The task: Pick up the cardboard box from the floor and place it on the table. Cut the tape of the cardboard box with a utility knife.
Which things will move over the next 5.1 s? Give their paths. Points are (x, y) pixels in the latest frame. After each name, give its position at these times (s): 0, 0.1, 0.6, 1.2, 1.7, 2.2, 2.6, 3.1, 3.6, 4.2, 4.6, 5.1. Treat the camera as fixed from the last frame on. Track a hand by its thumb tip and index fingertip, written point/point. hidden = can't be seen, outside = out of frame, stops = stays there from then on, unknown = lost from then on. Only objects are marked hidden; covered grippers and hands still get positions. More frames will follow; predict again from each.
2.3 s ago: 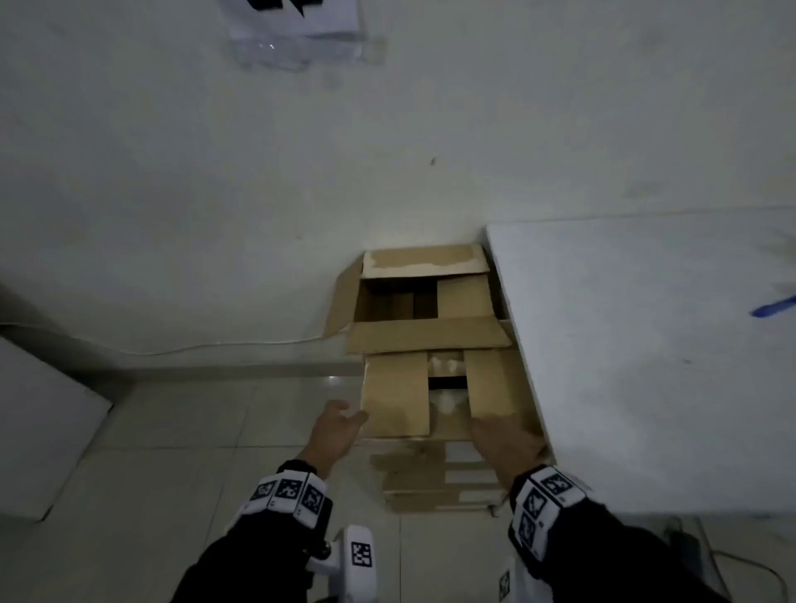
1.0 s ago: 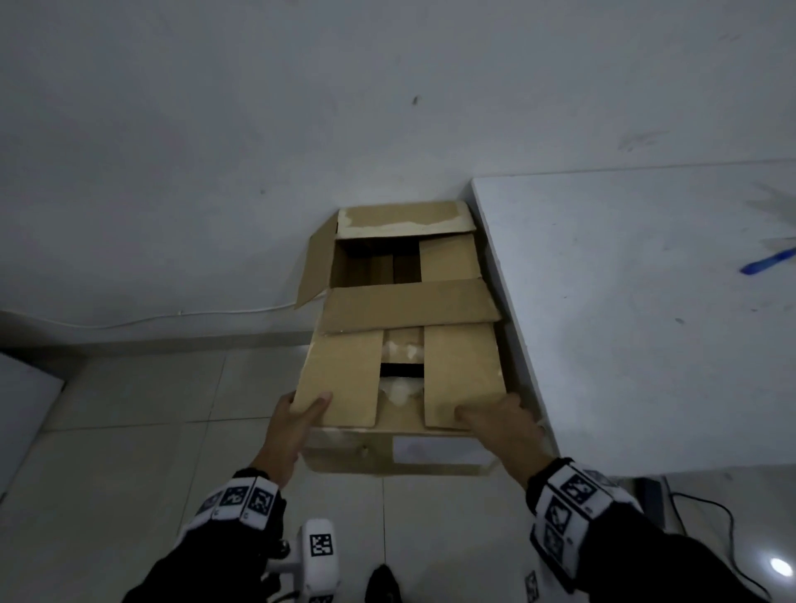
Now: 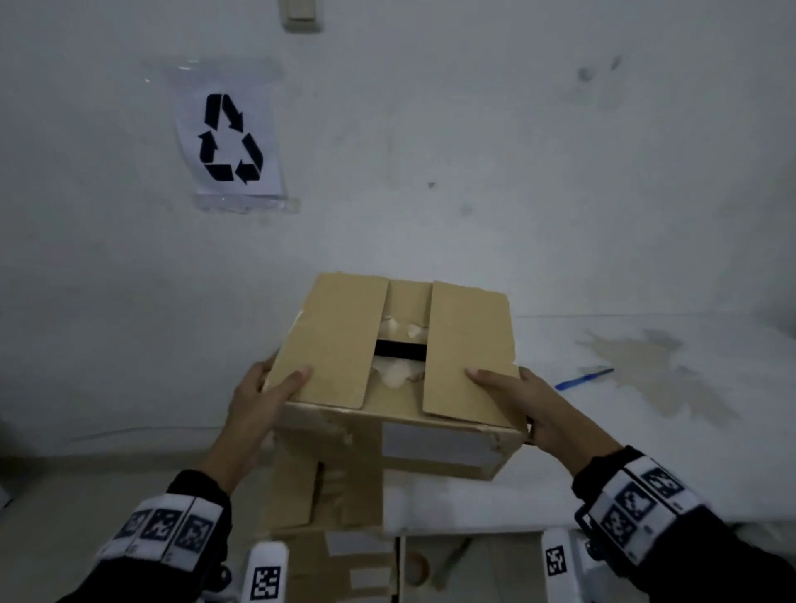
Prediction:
brown cardboard box with white labels: (400, 370) (437, 340) (531, 284) (528, 314) (529, 342) (534, 336) (527, 347) (514, 356) stops
blue utility knife: (583, 379) (583, 379) (583, 379) (583, 379) (588, 381) (593, 384) (584, 314) (519, 318) (518, 329) (528, 317) (523, 313) (521, 315)
left hand: (295, 371)/(281, 368) (355, 368)/(339, 355) (466, 294)/(458, 302) (440, 302)/(435, 314) (518, 332)/(486, 320) (535, 337)/(517, 323) (515, 331)/(506, 316) (488, 304)/(470, 295) stops
right hand: (460, 372)/(484, 377) (499, 353)/(538, 339) (559, 303)/(596, 269) (552, 307)/(553, 286) (587, 335)/(586, 333) (594, 379)/(589, 374) (582, 296)/(578, 298) (507, 305)/(518, 305) (510, 310)/(515, 314) (513, 302)/(517, 311) (514, 304)/(517, 303) (506, 301)/(512, 301)

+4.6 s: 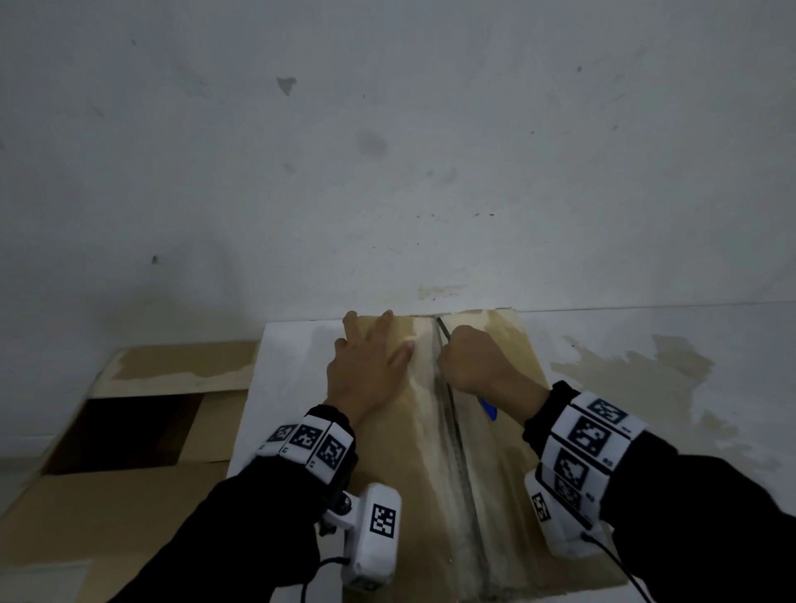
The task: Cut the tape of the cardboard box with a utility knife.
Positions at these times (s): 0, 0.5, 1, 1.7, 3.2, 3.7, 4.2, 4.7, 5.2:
brown cardboard box with white labels: (453, 453) (452, 451) (453, 452) (453, 452) (464, 487) (473, 500) (474, 487) (474, 471) (476, 456)
blue utility knife: (468, 373) (464, 370) (460, 371) (467, 376) (546, 572) outside outside outside outside
left hand: (410, 340)/(387, 312) (411, 341)/(386, 312) (410, 340)/(387, 312) (410, 339)/(387, 312) (451, 547)/(437, 466) (456, 563)/(436, 470) (453, 543)/(434, 453) (458, 523)/(436, 438) (452, 490)/(438, 431)
right hand: (453, 350)/(455, 363) (440, 342)/(452, 342) (448, 351)/(446, 356) (449, 364)/(450, 365) (494, 515)/(507, 559) (508, 573)/outside outside outside outside

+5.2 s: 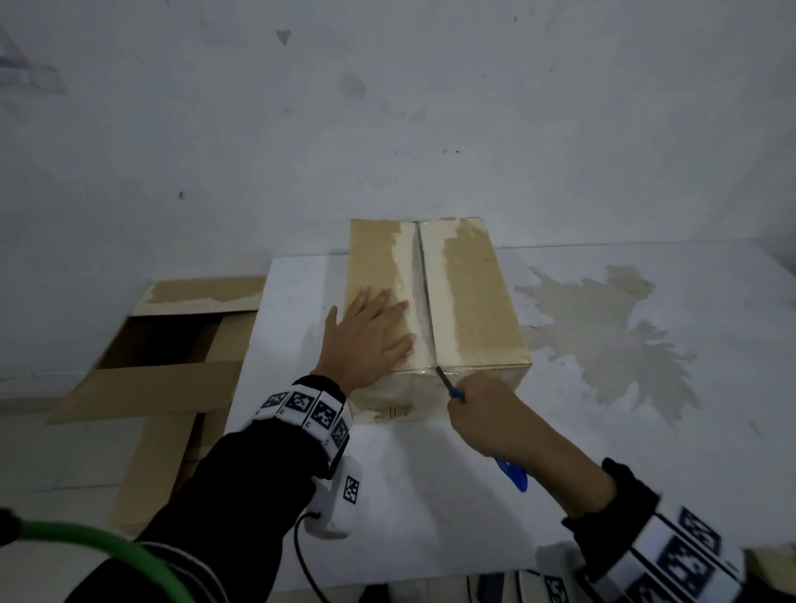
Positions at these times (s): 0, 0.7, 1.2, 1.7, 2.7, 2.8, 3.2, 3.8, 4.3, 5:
blue utility knife: (480, 428) (477, 409) (473, 397) (489, 400) (519, 367) (521, 366) (503, 452) (463, 426) (459, 421) (563, 398)
left hand: (411, 336)/(404, 302) (397, 368)/(392, 338) (390, 355)/(377, 352) (395, 360)/(385, 344) (459, 339)/(445, 342) (456, 334)/(446, 335) (445, 335)/(442, 324) (448, 338)/(449, 330) (452, 334)/(452, 324) (479, 355)/(452, 313)
right hand: (452, 399)/(455, 414) (478, 407)/(460, 387) (472, 399)/(448, 370) (488, 456)/(460, 405) (531, 377)/(510, 362) (528, 374)/(510, 358) (491, 411)/(480, 413) (462, 382)/(447, 391) (451, 380)/(438, 388) (530, 372)/(538, 394)

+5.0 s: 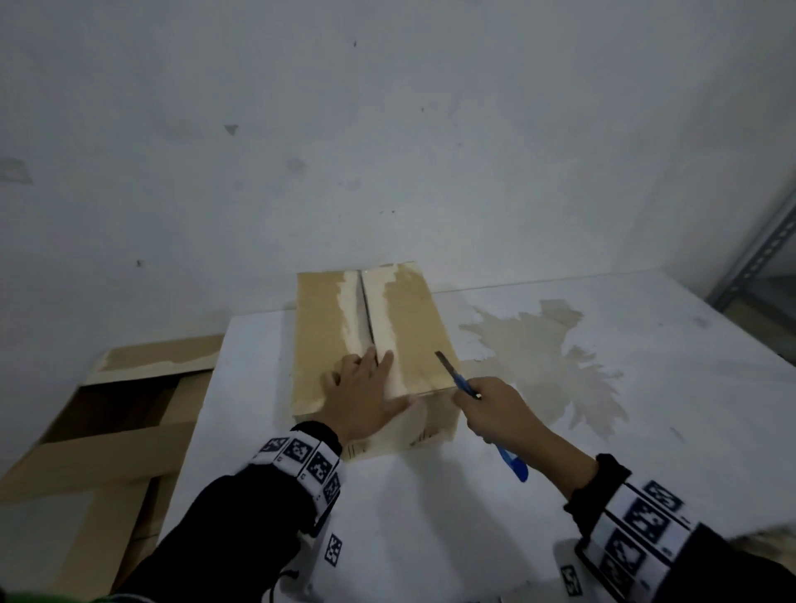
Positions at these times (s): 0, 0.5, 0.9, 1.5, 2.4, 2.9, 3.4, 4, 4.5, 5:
brown cardboard box with white labels: (373, 356) (349, 377) (357, 358) (367, 356) (371, 360) (370, 361) (371, 359) (371, 356) (377, 355) (378, 355)
blue utility knife: (481, 415) (425, 347) (421, 367) (442, 403) (442, 418) (447, 412) (463, 390) (458, 381) (458, 432) (439, 459)
left hand: (411, 386)/(389, 351) (283, 385)/(290, 355) (289, 412)/(292, 365) (367, 410)/(347, 400) (348, 416)/(353, 399) (357, 391)/(349, 395) (385, 413)/(387, 398) (406, 354)/(391, 363) (401, 371)/(385, 345) (402, 370)/(385, 344)
right hand: (452, 395)/(460, 414) (409, 372)/(422, 349) (395, 378)/(419, 364) (430, 403)/(433, 416) (420, 406)/(409, 389) (436, 398)/(428, 382) (457, 390)/(460, 384) (452, 379)/(443, 360) (449, 414)/(444, 429) (432, 422)/(424, 436)

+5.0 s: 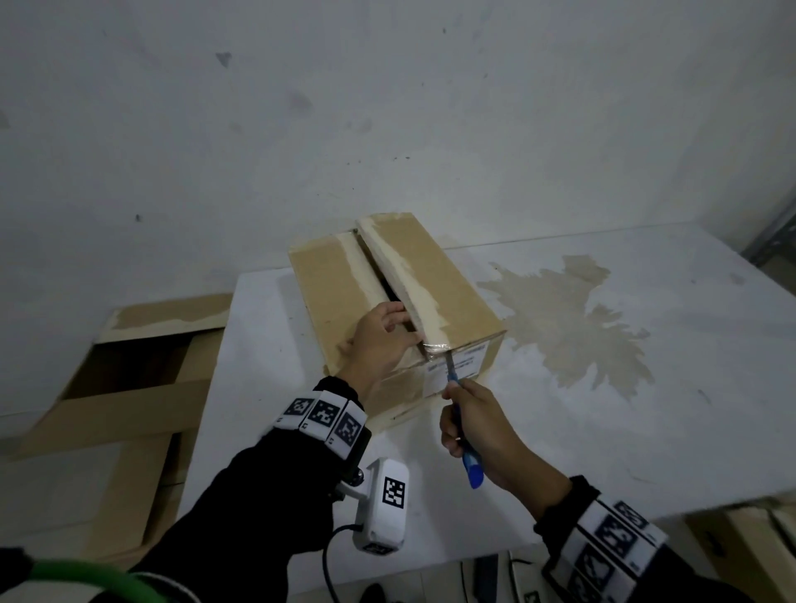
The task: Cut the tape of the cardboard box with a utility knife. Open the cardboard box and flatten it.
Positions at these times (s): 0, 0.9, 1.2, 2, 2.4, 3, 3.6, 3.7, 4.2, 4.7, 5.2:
brown cardboard box with white labels: (396, 316) (388, 307) (387, 304) (390, 294) (415, 293) (417, 294) (418, 295) (422, 291) (423, 298) (413, 300) (409, 281)
blue utility knife: (461, 425) (473, 395) (503, 339) (495, 327) stops
left hand: (421, 332)/(403, 304) (395, 324)/(392, 304) (388, 315)/(383, 298) (386, 311)/(382, 300) (439, 329)/(405, 287) (262, 310)/(252, 299) (338, 329)/(324, 323) (323, 304)/(317, 294) (409, 278)/(378, 284) (441, 291)/(419, 292) (426, 222)/(397, 227)
right hand: (454, 387)/(446, 401) (450, 381)/(451, 395) (481, 322)/(479, 334) (486, 293)/(499, 282) (438, 336)/(443, 262) (534, 297)/(537, 251) (425, 253)/(429, 268) (444, 238)/(442, 252) (484, 279)/(477, 255) (526, 283)/(570, 276) (529, 216)/(544, 208)

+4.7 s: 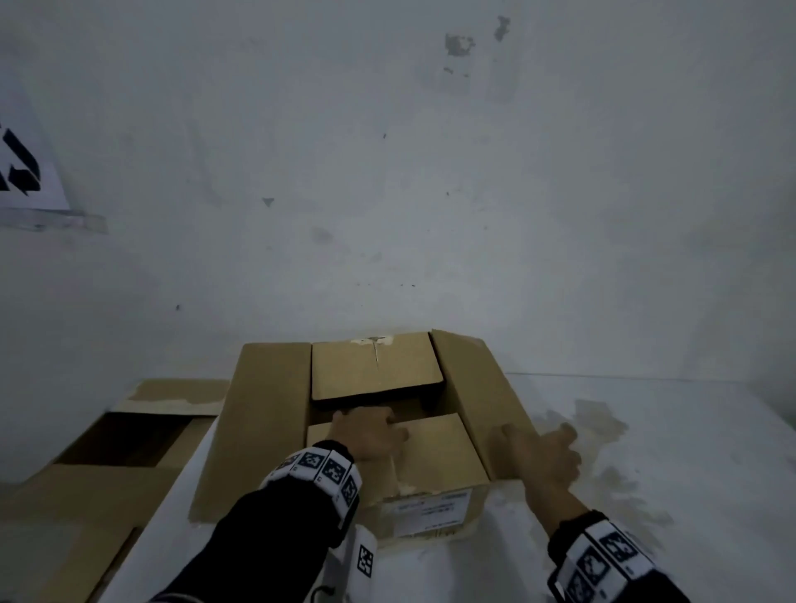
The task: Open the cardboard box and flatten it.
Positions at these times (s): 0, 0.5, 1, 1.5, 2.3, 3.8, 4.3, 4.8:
brown cardboard box with white labels: (383, 430) (361, 417) (227, 465) (240, 448) (241, 445) (300, 402) (280, 400) (287, 398)
left hand: (411, 426)/(395, 421) (377, 364)/(355, 362) (118, 513)/(135, 506) (160, 443)/(168, 436) (156, 424)/(169, 452) (318, 380)/(332, 360) (327, 401)/(330, 390) (332, 392)/(327, 406)
right hand: (504, 433)/(558, 433) (496, 367)/(515, 361) (60, 514)/(135, 451) (311, 391)/(357, 379) (277, 452)/(321, 452) (372, 378)/(358, 384) unknown

